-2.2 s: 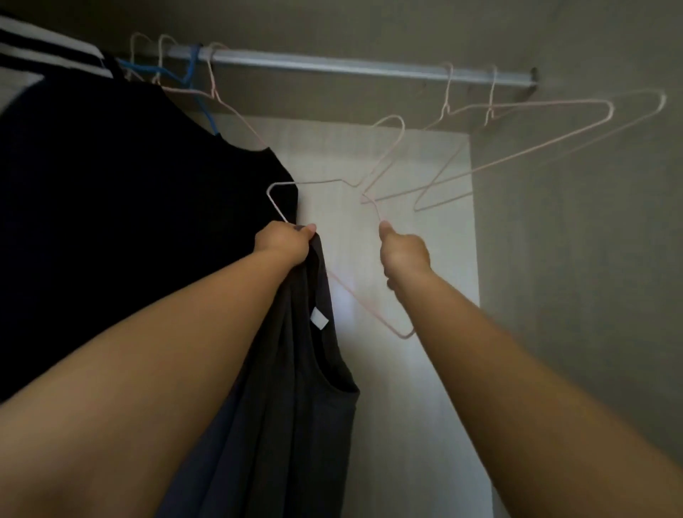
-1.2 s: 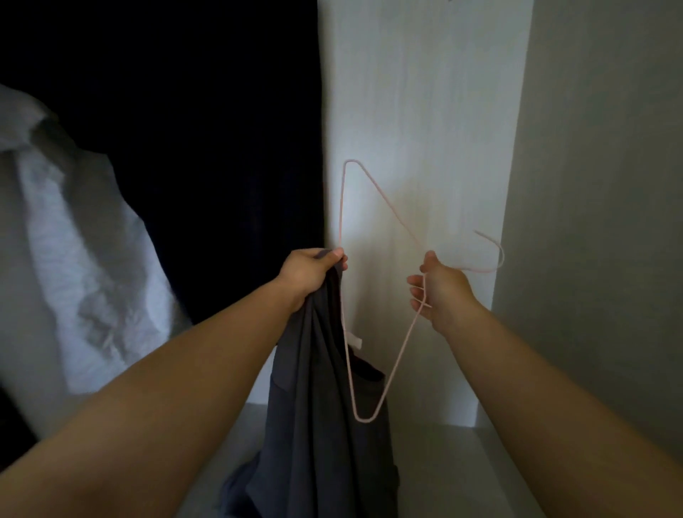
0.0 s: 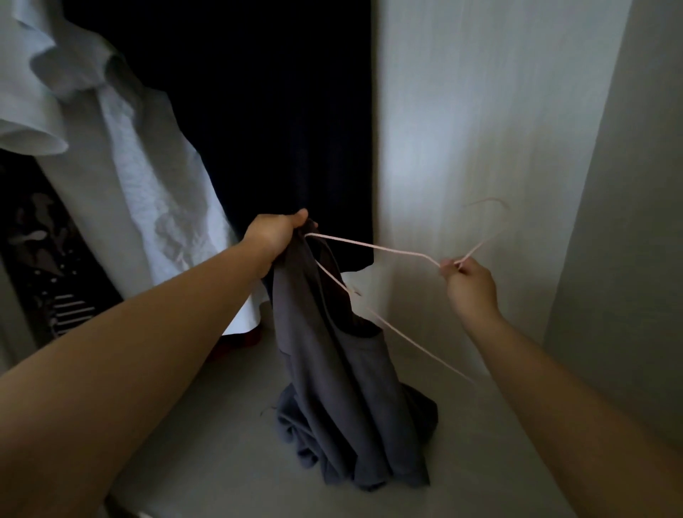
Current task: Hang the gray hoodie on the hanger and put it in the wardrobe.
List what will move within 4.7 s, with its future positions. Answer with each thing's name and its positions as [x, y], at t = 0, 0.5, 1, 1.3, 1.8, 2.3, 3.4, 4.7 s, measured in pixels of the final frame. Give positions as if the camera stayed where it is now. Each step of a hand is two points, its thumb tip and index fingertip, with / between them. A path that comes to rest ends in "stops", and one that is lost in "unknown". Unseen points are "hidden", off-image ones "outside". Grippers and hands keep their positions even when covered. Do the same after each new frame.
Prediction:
pink wire hanger: [427, 286] [428, 281] [446, 286] [453, 282] [425, 267] [392, 268] [310, 314] [365, 276]
gray shirt with black cross print: [344, 379] [351, 378] [356, 372] [356, 377] [356, 376] [351, 384] [335, 410] [324, 401]
left hand: [306, 212]/[315, 227] [344, 218]/[347, 233] [381, 241]/[382, 234] [361, 246]/[358, 254] [406, 246]/[386, 259] [383, 249]/[377, 258] [300, 307]/[300, 303] [259, 282]/[261, 290]
right hand: [443, 261]/[438, 269] [442, 251]/[433, 262] [457, 258]/[447, 266] [470, 254]/[462, 267] [421, 236]/[414, 242] [409, 254]/[399, 246] [438, 332]/[431, 338] [388, 271]/[381, 273]

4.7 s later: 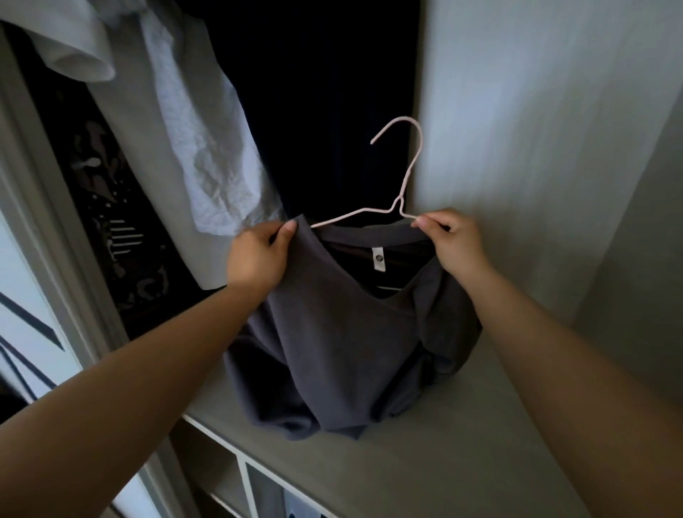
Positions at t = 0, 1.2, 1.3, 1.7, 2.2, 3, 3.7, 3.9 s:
pink wire hanger: [393, 222] [364, 158] [358, 148] [350, 169] [372, 186] [369, 188] [435, 74] outside
gray shirt with black cross print: [344, 336] [352, 303] [354, 301] [356, 303] [361, 322] [367, 322] [393, 258] [395, 202]
left hand: [289, 220]/[290, 229] [290, 166]/[294, 183] [285, 161]/[290, 181] [279, 180]/[282, 195] [295, 192]/[300, 200] [297, 195]/[297, 194] [296, 107]/[301, 117] outside/[305, 32]
right hand: [417, 220]/[409, 222] [446, 233]/[470, 217] [455, 249]/[479, 235] [524, 210]/[516, 224] [481, 192]/[476, 196] [449, 173]/[452, 193] [485, 77]/[478, 82] outside

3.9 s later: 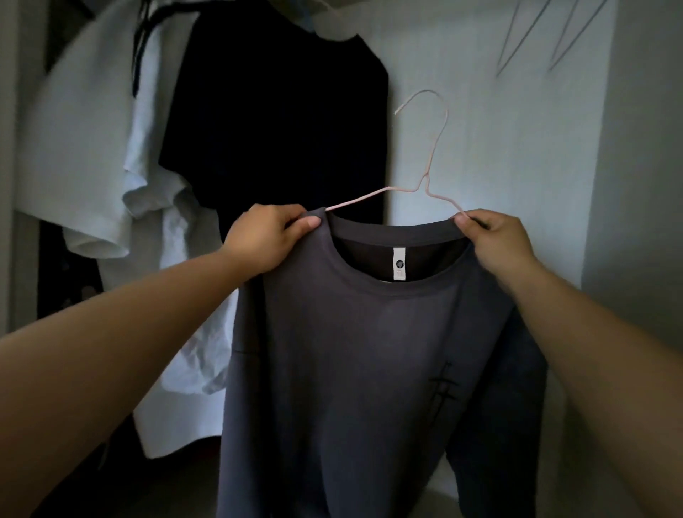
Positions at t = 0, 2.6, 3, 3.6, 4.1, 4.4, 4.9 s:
pink wire hanger: [418, 208] [414, 57] outside outside outside outside outside
gray shirt with black cross print: [374, 374] [401, 254] [376, 216] [370, 166] [343, 185] [328, 174] [335, 209]
left hand: [312, 213]/[302, 233] [404, 145]/[408, 146] [412, 81]/[396, 88] [387, 59]/[379, 56] [352, 80]/[341, 67] [319, 102]/[293, 24] [334, 155]/[328, 125]

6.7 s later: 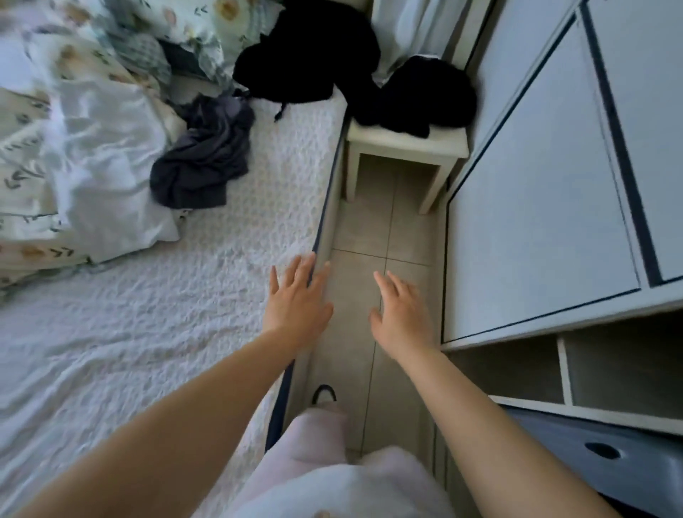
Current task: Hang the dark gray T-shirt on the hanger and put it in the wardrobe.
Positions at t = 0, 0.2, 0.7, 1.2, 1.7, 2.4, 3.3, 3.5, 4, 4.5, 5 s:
dark gray T-shirt with light blue lettering: [205, 152] [205, 152] [205, 152] [205, 152] [205, 152] [205, 152] [217, 134] [219, 132] [223, 129] [242, 135] [247, 146]
left hand: [330, 295]/[324, 253] [296, 275]/[284, 240] [274, 223]/[255, 200] [260, 160]/[237, 141] [219, 132]/[200, 119] [215, 143]/[198, 136] [217, 140]/[213, 154] [224, 132]/[221, 149] [232, 127]/[220, 135] [231, 123]/[233, 148] [251, 132]/[249, 130]
right hand: [370, 304]/[378, 265] [341, 273]/[349, 240] [320, 204]/[322, 180] [301, 145]/[287, 132] [259, 116]/[252, 105] [252, 129]/[248, 123] [240, 144]/[230, 132] [238, 141]/[233, 139] [239, 121]/[236, 128] [257, 130]/[257, 128] [264, 138]/[257, 142]

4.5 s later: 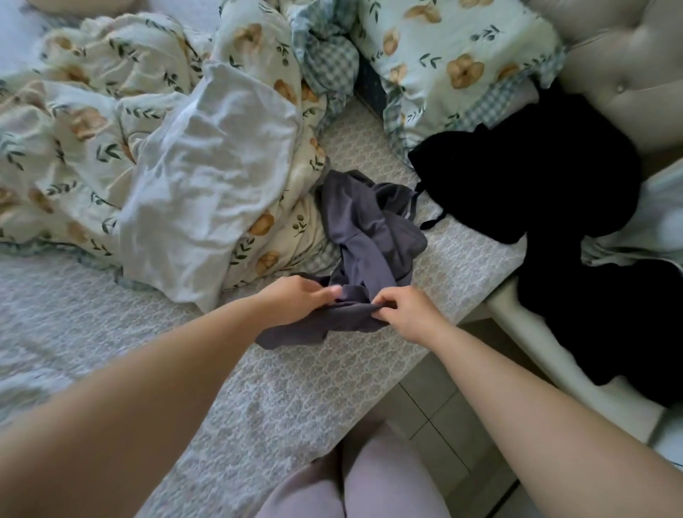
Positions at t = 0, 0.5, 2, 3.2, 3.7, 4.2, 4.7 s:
dark gray T-shirt with light blue lettering: [361, 256] [357, 271] [356, 291] [358, 297] [352, 299] [356, 320] [370, 326]
left hand: [341, 288]/[322, 310] [364, 293]/[361, 296] [375, 316]/[384, 309] [374, 312]/[382, 306] [353, 307]/[350, 295] [389, 313]/[382, 291] [367, 312]/[371, 292]
right hand: [371, 310]/[370, 315] [367, 341]/[354, 338] [410, 261]/[409, 291] [410, 301]/[402, 311] [398, 291]/[395, 279] [411, 303]/[410, 297] [470, 279]/[463, 278]

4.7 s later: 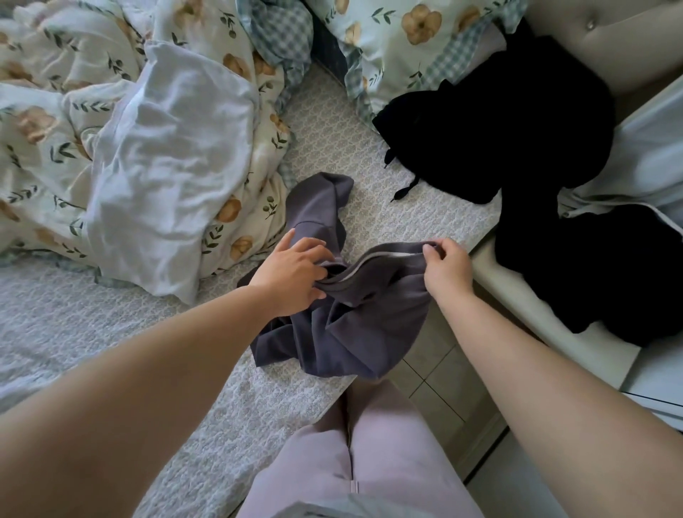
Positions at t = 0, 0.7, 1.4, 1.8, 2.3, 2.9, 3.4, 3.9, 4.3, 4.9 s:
dark gray T-shirt with light blue lettering: [347, 299] [336, 300] [345, 306] [360, 299] [429, 354] outside hidden hidden hidden hidden
left hand: [330, 288]/[334, 268] [330, 257]/[319, 243] [364, 229]/[344, 237] [367, 179]/[362, 209] [588, 121]/[532, 176] unknown
right hand: [428, 245]/[423, 245] [377, 235]/[370, 232] [389, 226]/[391, 217] [421, 195]/[425, 184] outside unknown

